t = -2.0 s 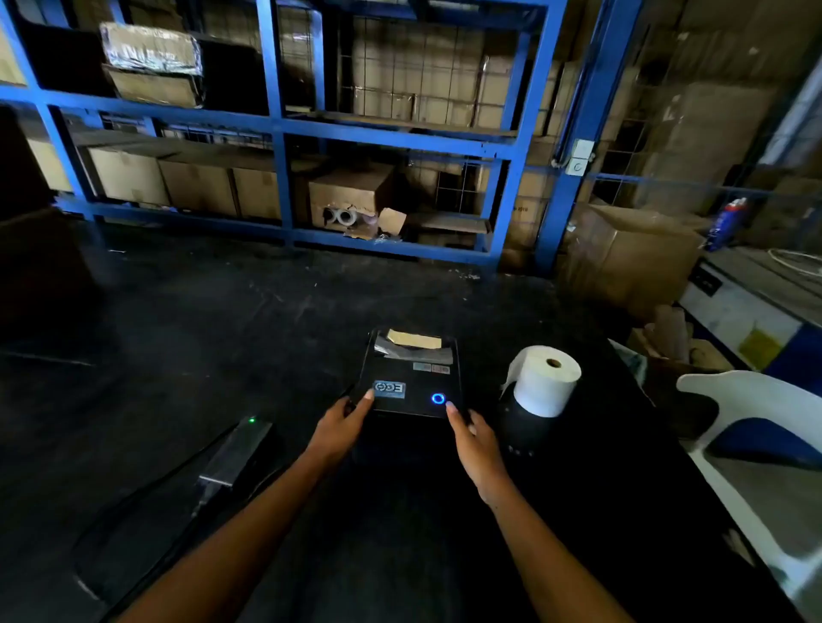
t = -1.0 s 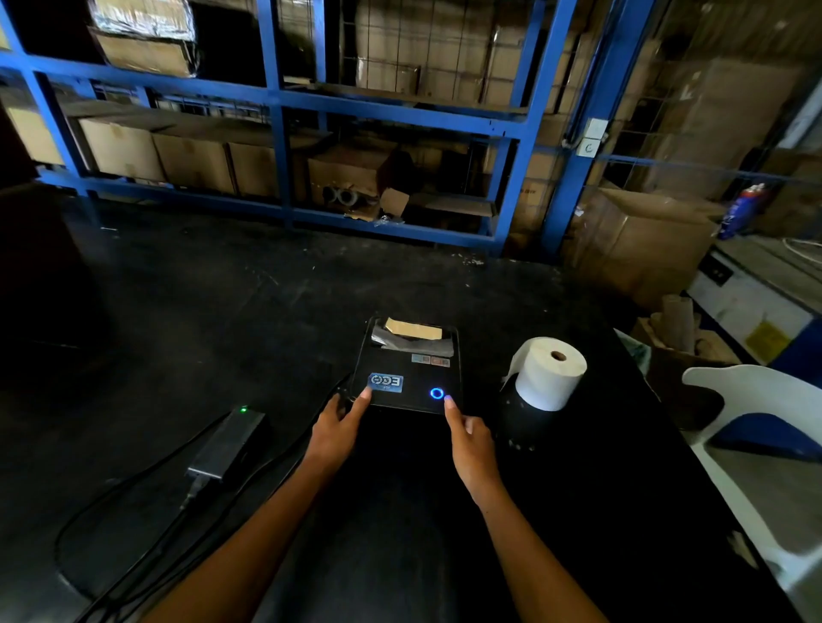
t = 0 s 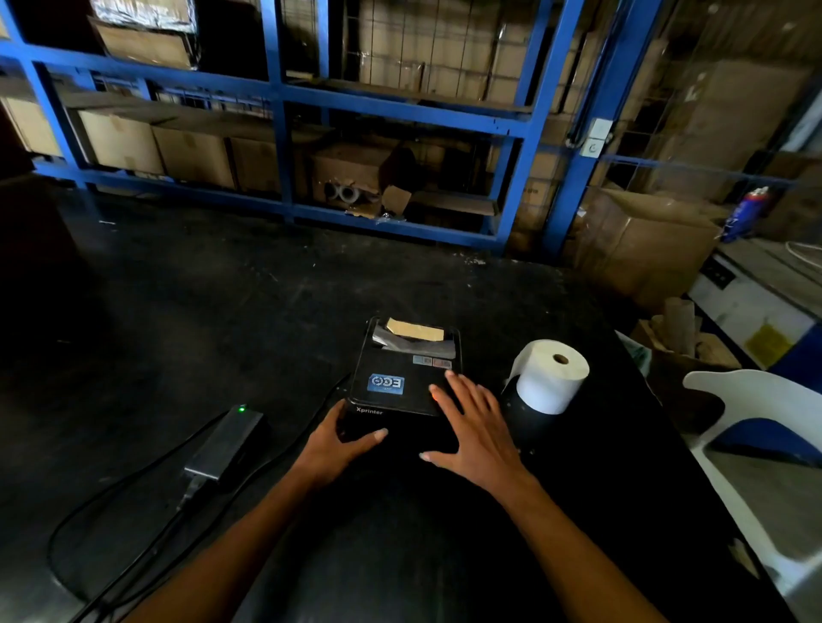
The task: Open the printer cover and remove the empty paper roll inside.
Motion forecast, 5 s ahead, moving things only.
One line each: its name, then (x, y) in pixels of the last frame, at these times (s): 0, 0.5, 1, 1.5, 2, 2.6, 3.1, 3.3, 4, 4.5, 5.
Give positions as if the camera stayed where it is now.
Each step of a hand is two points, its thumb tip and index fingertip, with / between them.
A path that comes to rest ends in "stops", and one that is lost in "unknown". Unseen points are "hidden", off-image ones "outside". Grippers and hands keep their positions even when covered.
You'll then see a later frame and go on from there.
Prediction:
black label printer's hinged cover: (407, 370) (407, 370) (407, 370) (407, 370) (404, 367) (414, 287) stops
empty brown cardboard core: hidden hidden hidden hidden hidden (408, 363) (408, 363) (408, 363) (428, 332) (552, 431) (577, 512)
black plastic roll spindle: hidden hidden hidden hidden hidden (442, 367) (442, 367) (442, 367) (462, 334) (515, 431) (541, 512)
black plastic spindle end plate: hidden hidden hidden hidden hidden hidden hidden hidden (394, 326) (509, 423) (537, 458)
left hand: (386, 434)/(348, 400) (377, 439)/(359, 407) (376, 443)/(367, 408) (373, 439)/(360, 403) (374, 443)/(365, 404) (376, 441)/(355, 408) (364, 407)/(355, 402) (368, 370)/(357, 357) (398, 329)/(395, 318) (513, 439)/(501, 420) (530, 478)/(533, 446)
right hand: (420, 454)/(433, 382) (435, 447)/(429, 391) (433, 447)/(424, 386) (430, 450)/(424, 390) (428, 442)/(424, 387) (445, 290)/(464, 264) (461, 292)/(479, 288) (434, 345)/(443, 345) (443, 350)/(451, 334) (585, 425)/(592, 424) (611, 498)/(616, 501)

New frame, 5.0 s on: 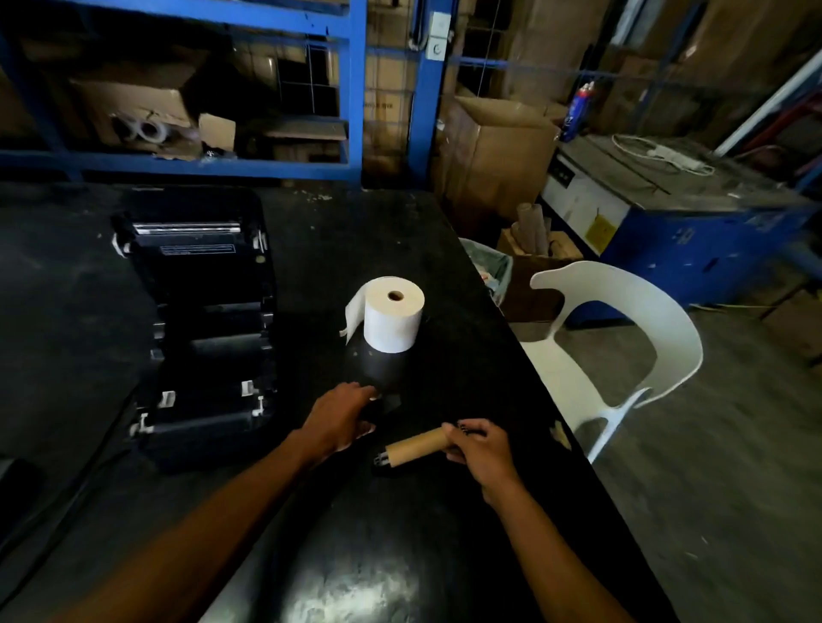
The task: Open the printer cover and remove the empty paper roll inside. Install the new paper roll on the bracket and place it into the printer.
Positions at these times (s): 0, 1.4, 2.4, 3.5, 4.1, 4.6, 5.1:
empty brown cardboard core: (417, 447) (401, 440) stops
white paper roll: (392, 313) (392, 313) (391, 308) (395, 306) (388, 316) (367, 381) (390, 456)
black plastic roll spindle: (384, 459) (414, 459) stops
left hand: (373, 427)/(376, 393) (385, 453)/(381, 438) (357, 316)/(358, 324) (373, 322)/(371, 325) (376, 298)/(381, 316) (353, 357)/(357, 378) (382, 435)/(378, 446)
right hand: (446, 425)/(453, 424) (445, 439)/(455, 447) (376, 322)/(390, 299) (383, 298)/(402, 298) (398, 295)/(397, 307) (375, 394)/(377, 373) (426, 420)/(426, 421)

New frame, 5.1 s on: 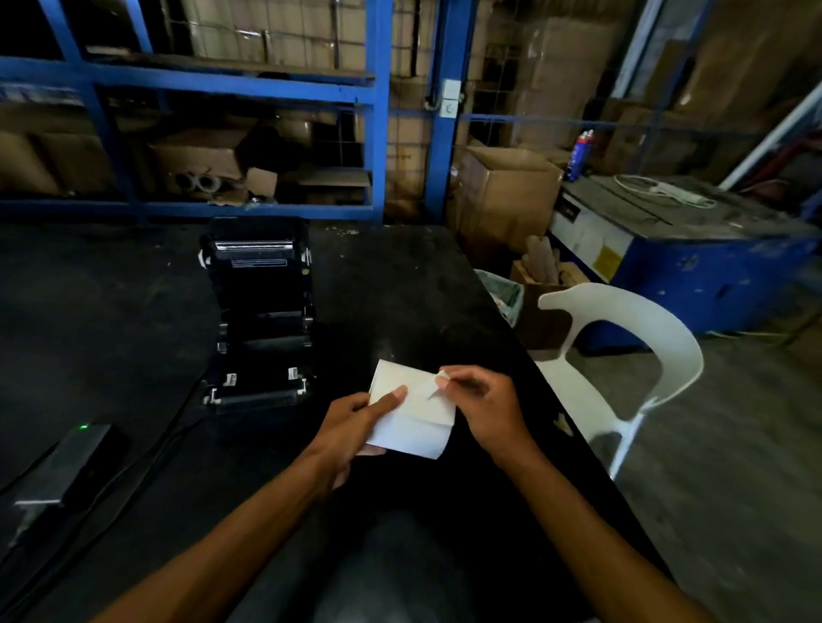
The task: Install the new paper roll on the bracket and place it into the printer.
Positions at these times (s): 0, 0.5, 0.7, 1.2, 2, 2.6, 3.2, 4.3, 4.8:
white paper roll: (411, 409) (412, 431) (409, 430) (384, 419) (357, 425) (348, 430) (369, 432) (376, 364) (424, 358)
black plastic roll spindle: (434, 441) (434, 441) (434, 441) (434, 441) (431, 436) (462, 422) (450, 422) (425, 356) (432, 347)
small white tape strip: (439, 384) (465, 435) (475, 452) (495, 492) stops
left hand: (405, 389)/(401, 406) (401, 417)/(406, 429) (397, 416)/(405, 426) (367, 412)/(364, 418) (336, 422)/(336, 428) (325, 427)/(330, 428) (351, 425)/(355, 421) (363, 357)/(358, 349) (417, 346)/(399, 341)
right hand: (439, 382)/(439, 383) (509, 476)/(508, 479) (493, 492)/(493, 497) (466, 425)/(473, 418) (449, 427)/(457, 422) (494, 415)/(499, 409) (486, 398)/(491, 388) (424, 342)/(416, 329) (435, 346)/(431, 335)

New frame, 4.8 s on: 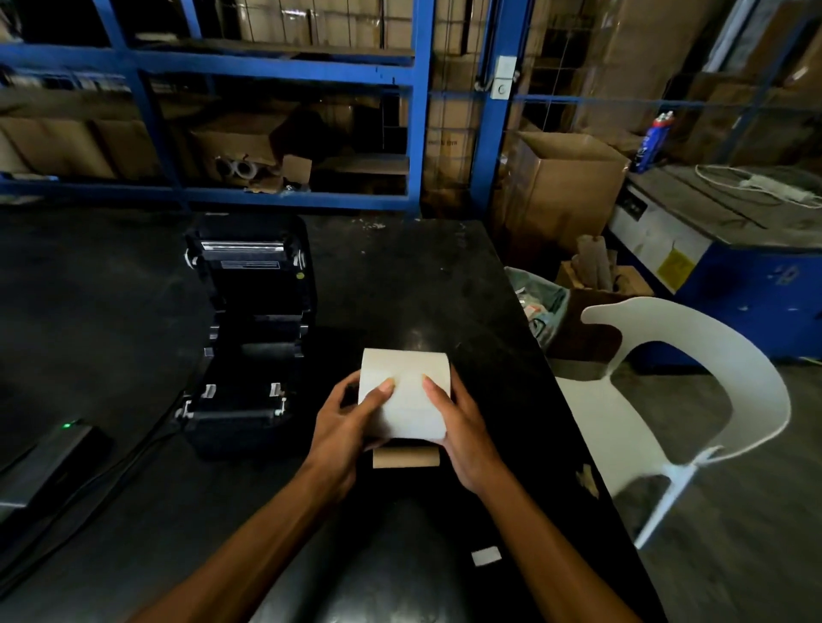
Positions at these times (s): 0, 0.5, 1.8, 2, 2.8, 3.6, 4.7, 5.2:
white paper roll: (405, 394) (472, 384) (447, 373) (439, 372) (373, 367) (240, 375) (222, 320) (226, 316)
black plastic roll spindle: (417, 380) (431, 368) (405, 358) (395, 359) (318, 362) hidden hidden hidden
black plastic spindle end plate: hidden (400, 424) (394, 358) (390, 352) (319, 367) (181, 375) hidden hidden
left hand: (391, 383)/(379, 369) (398, 419)/(396, 416) (389, 359)/(392, 347) (384, 366)/(389, 347) (310, 380)/(306, 350) (184, 391)/(176, 364) (171, 295)/(196, 308) (199, 303)/(207, 318)
right hand: (418, 382)/(420, 363) (497, 374)/(487, 372) (467, 361)/(461, 356) (459, 359)/(453, 352) (395, 356)/(388, 343) (242, 361)/(253, 344) (234, 304)/(249, 290) (224, 301)/(240, 280)

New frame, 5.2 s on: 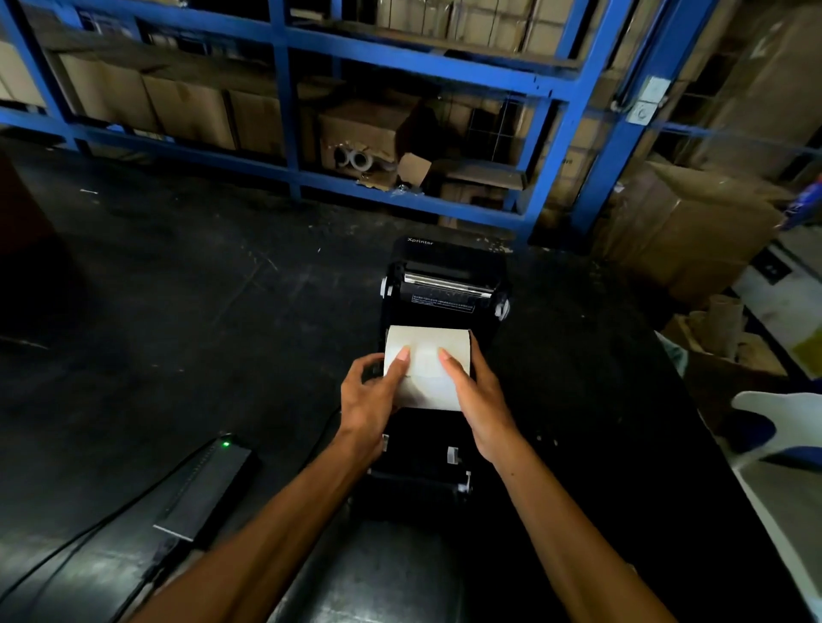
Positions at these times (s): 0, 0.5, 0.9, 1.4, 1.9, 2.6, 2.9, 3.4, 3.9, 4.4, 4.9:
white paper roll: (428, 367) (427, 364) (428, 368) (429, 375) (427, 377) (427, 371) (423, 369) (436, 365) (445, 351) (445, 332) (443, 337)
left hand: (411, 352)/(394, 358) (410, 352)/(391, 355) (414, 356)/(394, 361) (429, 367)/(391, 359) (425, 380)/(393, 373) (420, 392)/(400, 370) (424, 381)/(396, 365) (431, 372)/(407, 358) (439, 356)/(440, 338) (417, 338)/(426, 316) (418, 344)/(417, 309)
right hand: (433, 352)/(446, 326) (427, 385)/(457, 324) (436, 410)/(444, 327) (441, 422)/(427, 334) (440, 421)/(421, 336) (436, 418)/(424, 331) (438, 416)/(421, 329) (454, 413)/(429, 317) (465, 400)/(437, 293) (520, 301)/(538, 270) (519, 341)/(524, 316)

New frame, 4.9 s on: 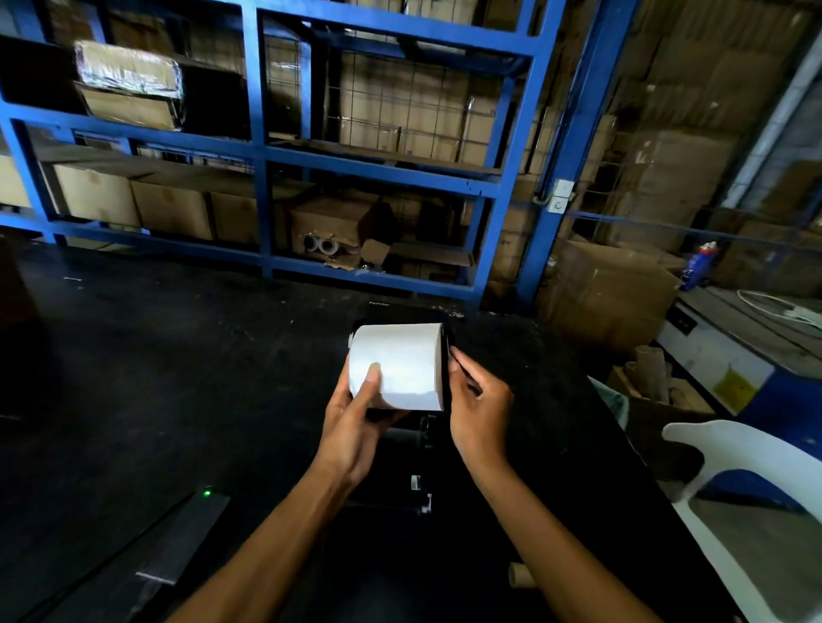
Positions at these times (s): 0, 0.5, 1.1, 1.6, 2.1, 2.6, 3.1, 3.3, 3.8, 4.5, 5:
white paper roll: (397, 367) (403, 365) (419, 365) (415, 372) (408, 382) (386, 391) (387, 400) (387, 401) (383, 408) (380, 417) (378, 422)
black plastic roll spindle: (447, 365) hidden hidden (367, 359) (362, 374) (346, 384) (352, 391) (356, 394) (353, 405) hidden hidden
black plastic spindle end plate: hidden hidden (378, 351) (375, 361) (367, 378) (362, 384) (358, 390) (360, 394) (357, 404) (355, 415) (354, 416)
left hand: (377, 371)/(376, 349) (394, 379)/(358, 336) (412, 382)/(381, 329) (410, 387)/(349, 332) (402, 398)/(355, 355) (377, 399)/(334, 377) (383, 408)/(343, 383) (387, 415)/(348, 382) (384, 431)/(355, 387) (369, 434)/(351, 412) (340, 424)/(347, 415)
right hand: (452, 366)/(455, 349) (441, 354)/(430, 357) (436, 356)/(449, 354) (430, 361)/(442, 359) (417, 371)/(428, 368) (389, 410)/(409, 366) (396, 440)/(386, 357) (401, 442)/(388, 365) (400, 449)/(382, 371) (398, 458)/(382, 384) (392, 461)/(382, 388)

